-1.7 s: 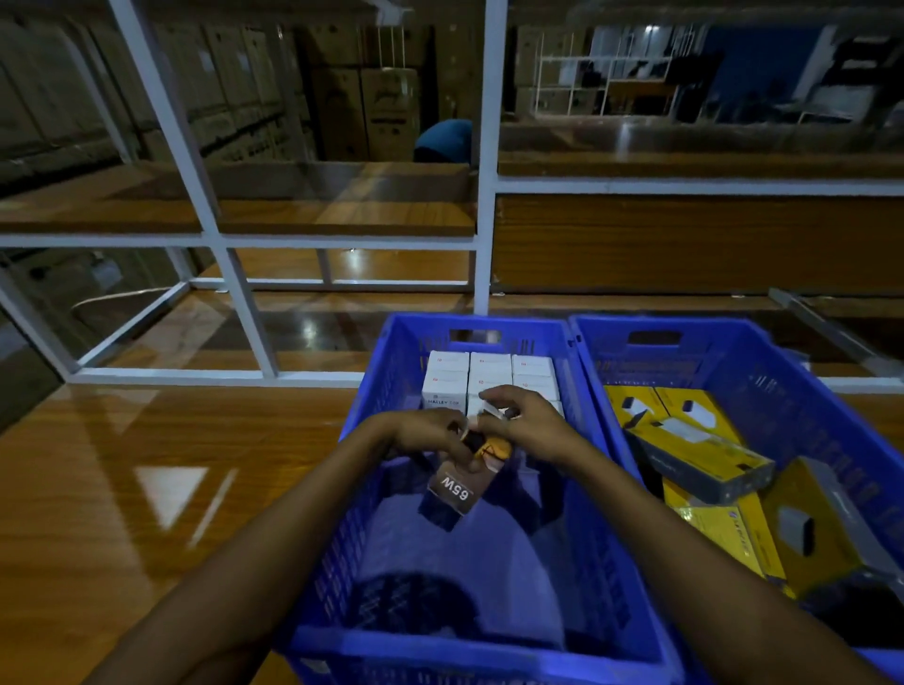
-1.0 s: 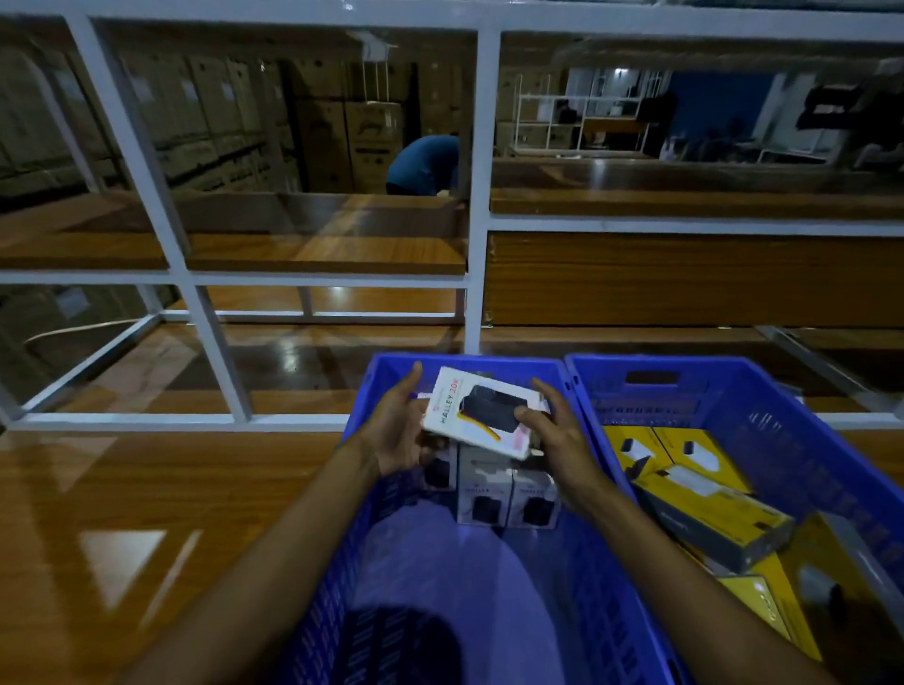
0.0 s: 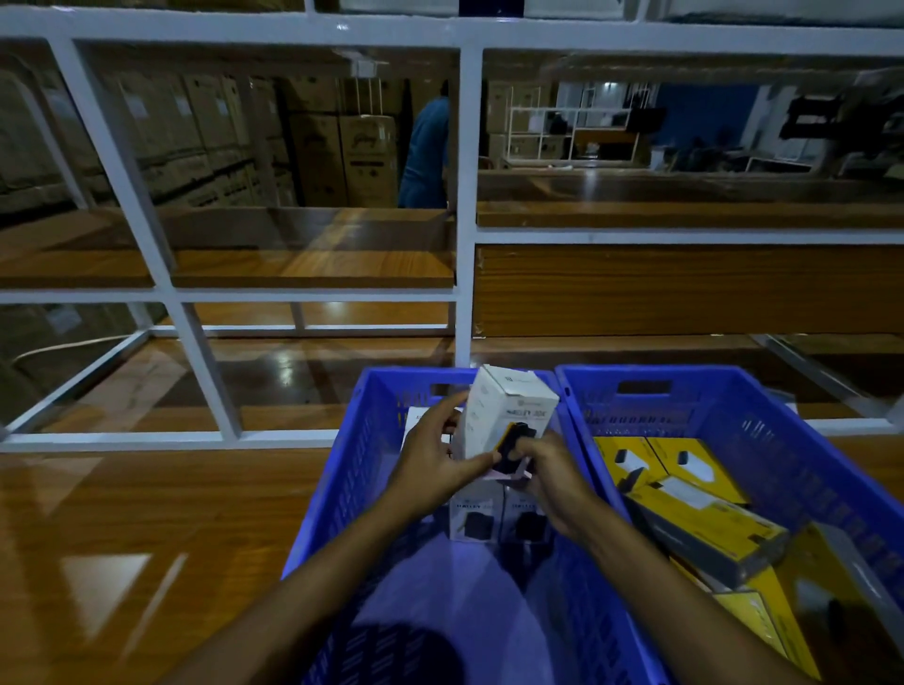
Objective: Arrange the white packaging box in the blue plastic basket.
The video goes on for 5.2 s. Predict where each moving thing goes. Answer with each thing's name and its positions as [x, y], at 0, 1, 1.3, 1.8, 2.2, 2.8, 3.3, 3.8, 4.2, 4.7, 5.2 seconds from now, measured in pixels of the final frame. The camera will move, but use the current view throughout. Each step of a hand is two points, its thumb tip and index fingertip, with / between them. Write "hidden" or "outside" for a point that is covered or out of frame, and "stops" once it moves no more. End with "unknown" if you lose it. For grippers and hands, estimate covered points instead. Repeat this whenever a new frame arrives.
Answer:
white Halley 20K box: [506, 421] [469, 419] [438, 439] [424, 480] [425, 493] [425, 502] stops
left hand: [497, 455]/[474, 392] [457, 444]/[460, 403] [427, 463]/[440, 432] [414, 491]/[416, 468] [411, 506]/[400, 484] [408, 484]/[403, 483] [404, 494]/[402, 479] [415, 505]/[408, 484] [425, 494]/[403, 438] [467, 482]/[470, 397] [639, 442]/[637, 403]
right hand: [509, 459]/[494, 426] [491, 440]/[503, 396] [471, 470]/[471, 428] [455, 494]/[447, 470] [458, 488]/[457, 478] [461, 498]/[454, 472] [454, 499]/[447, 465] [467, 502]/[444, 471] [462, 503]/[453, 463] [483, 481]/[477, 453] [690, 466]/[678, 439]

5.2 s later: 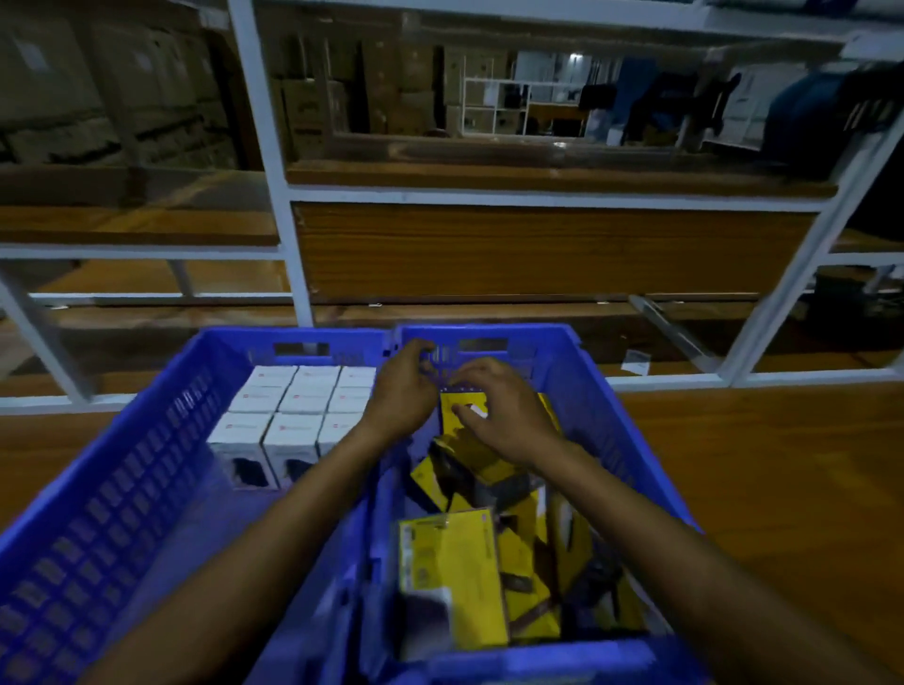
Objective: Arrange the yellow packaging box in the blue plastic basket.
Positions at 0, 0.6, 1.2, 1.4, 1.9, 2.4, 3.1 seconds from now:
yellow charger box: [480, 463] [502, 460] [513, 392] [516, 376] [504, 364] [490, 351] [499, 348]
left hand: [419, 386]/[428, 352] [449, 449]/[456, 448] [478, 380]/[482, 391] [478, 372]/[481, 362] [481, 355]/[488, 358] [458, 347]/[458, 337] [411, 338]/[438, 342]
right hand: [455, 405]/[451, 383] [508, 444]/[514, 426] [520, 375]/[516, 384] [526, 371]/[525, 371] [510, 387]/[520, 346] [516, 378]/[509, 365] [524, 372]/[532, 346]

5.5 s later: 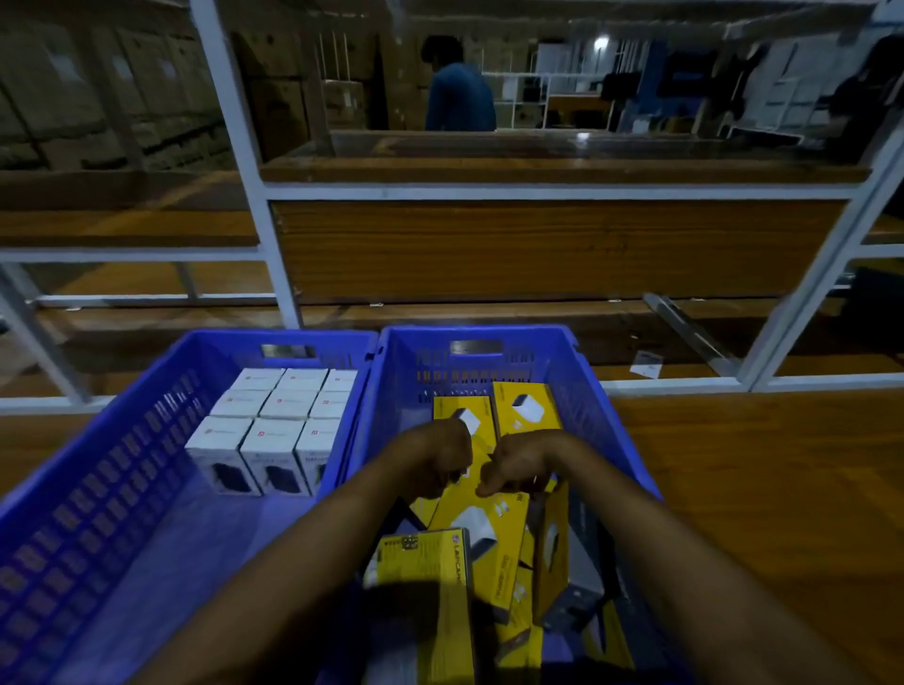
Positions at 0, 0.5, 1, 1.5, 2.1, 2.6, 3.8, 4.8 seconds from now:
yellow charger box: [479, 530] [480, 448] [501, 362] [461, 343] [443, 360] [469, 332] [488, 388] [460, 402]
yellow charger box: [427, 506] [427, 506] [427, 506] [427, 506] [427, 506] [427, 506] [466, 483] [456, 500]
left hand: [461, 463]/[463, 463] [462, 389]/[475, 412] [457, 373]/[464, 375] [415, 355]/[417, 356] [409, 359]/[419, 358] [439, 363]/[439, 345] [475, 458]/[471, 468] [446, 444]/[420, 409]
right hand: [476, 491]/[504, 488] [496, 402]/[496, 412] [540, 349]/[525, 361] [479, 399]/[481, 377] [479, 410]/[481, 352] [466, 386]/[472, 362] [508, 389]/[509, 397] [485, 434]/[489, 435]

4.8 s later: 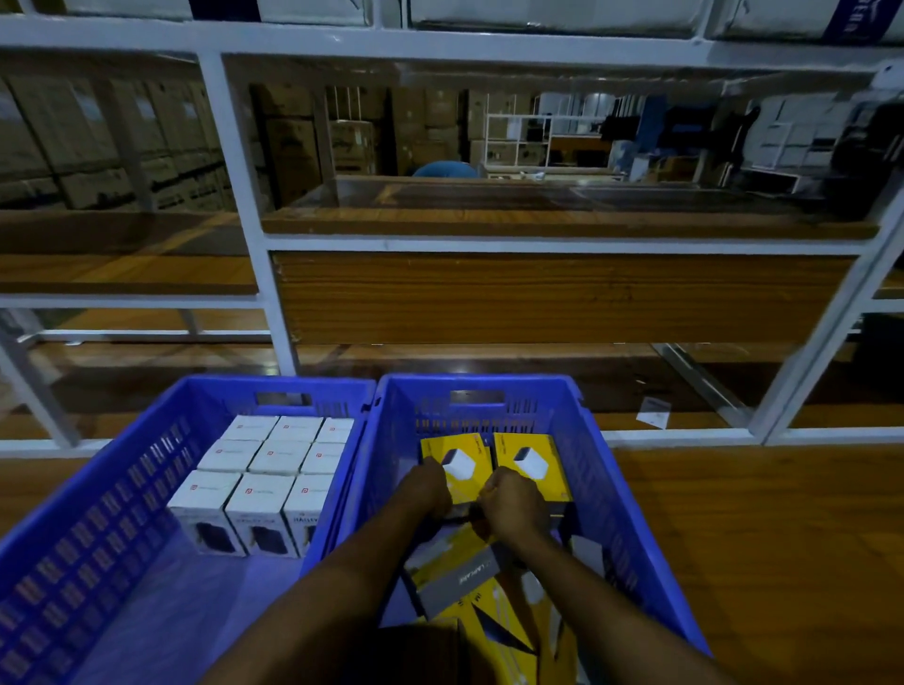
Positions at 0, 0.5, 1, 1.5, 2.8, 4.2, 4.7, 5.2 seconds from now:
yellow charger box: [458, 469] [467, 465] [471, 475] [477, 480] stops
yellow charger box: [455, 566] [455, 566] [455, 566] [437, 547] [457, 419] [498, 413] [501, 409] [474, 431]
left hand: [444, 502]/[418, 462] [445, 494]/[434, 463] [446, 493]/[438, 444] [465, 511]/[459, 488] [436, 426]/[447, 420] [476, 446]/[455, 390] [476, 440]/[460, 396] [447, 430]/[456, 432]
right hand: [485, 494]/[489, 495] [480, 528]/[484, 520] [482, 553]/[483, 545] [466, 539]/[469, 510] [467, 443]/[474, 416] [507, 456]/[491, 445] [504, 444]/[503, 424] [487, 440]/[496, 442]

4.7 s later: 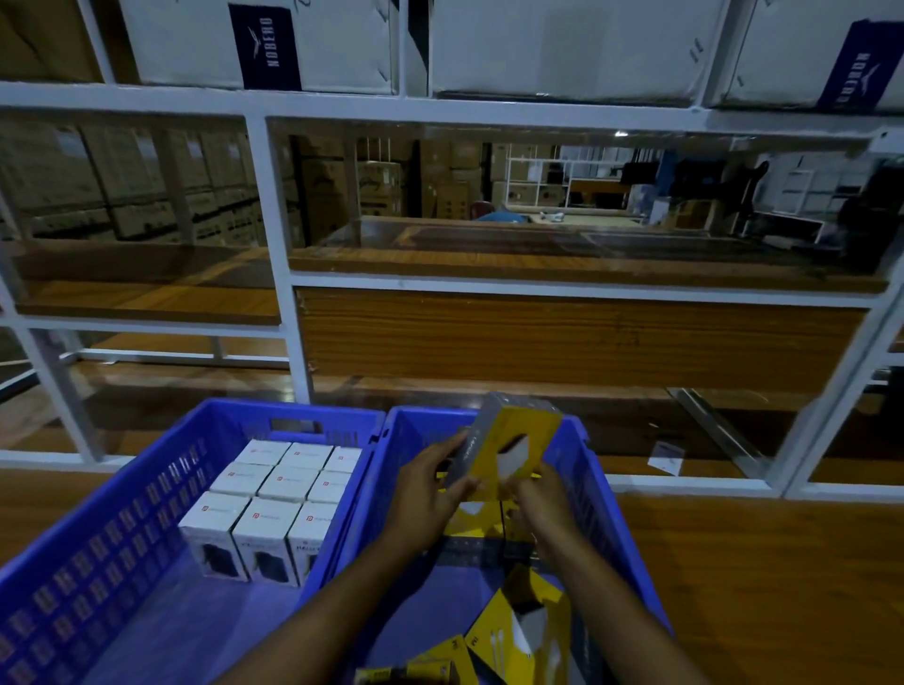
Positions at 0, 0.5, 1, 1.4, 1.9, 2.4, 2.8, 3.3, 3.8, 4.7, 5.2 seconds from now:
yellow charger box: [504, 446] [478, 467] [505, 482] [521, 471] [534, 489] [538, 488] [541, 496] [557, 507] stops
yellow charger box: outside outside outside outside outside outside outside outside outside [533, 540] [490, 444]
left hand: [478, 477]/[465, 431] [451, 465]/[460, 467] [488, 496]/[490, 481] [508, 485]/[504, 488] [504, 530]/[486, 531] [509, 530]/[495, 524] [502, 531]/[497, 502] [508, 563]/[499, 572] [547, 606]/[523, 602] [500, 520]/[499, 529] [457, 447]/[471, 448]
right hand: [507, 482]/[506, 462] [490, 477]/[499, 480] [492, 500]/[515, 478] [537, 490]/[540, 467] [545, 520]/[543, 523] [545, 522]/[546, 526] [536, 529]/[540, 532] [522, 545]/[530, 546] [547, 577]/[557, 571] [562, 495]/[578, 470] [528, 452]/[510, 457]

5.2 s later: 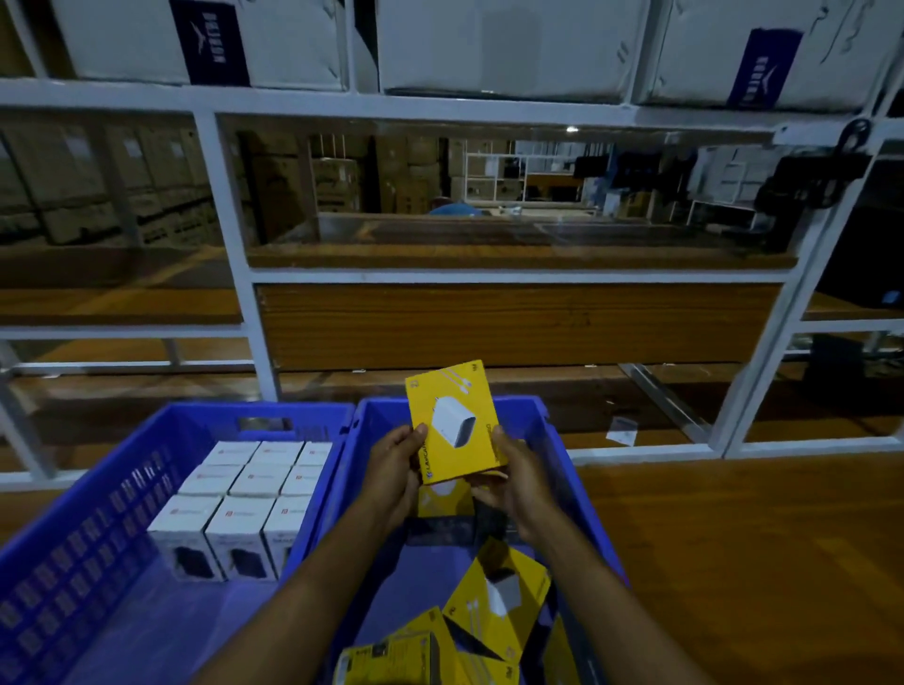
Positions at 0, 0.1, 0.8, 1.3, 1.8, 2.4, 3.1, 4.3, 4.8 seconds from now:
yellow charger box: [455, 421] [446, 417] [450, 437] [452, 425] [465, 467] [459, 449] [442, 451] [441, 473] [440, 472]
left hand: [426, 429]/[439, 429] [420, 428]/[433, 428] [402, 411]/[426, 421] [394, 411]/[420, 421] [433, 428]/[444, 431] [438, 452]/[436, 447] [419, 467]/[418, 452] [417, 496]/[413, 500] [417, 505]/[403, 456]
right hand: [491, 428]/[476, 435] [486, 432]/[471, 438] [472, 496]/[454, 439] [459, 452]/[476, 419] [508, 427]/[493, 448] [464, 469]/[460, 464] [443, 482]/[450, 459] [469, 516]/[462, 513] [456, 531]/[456, 523]

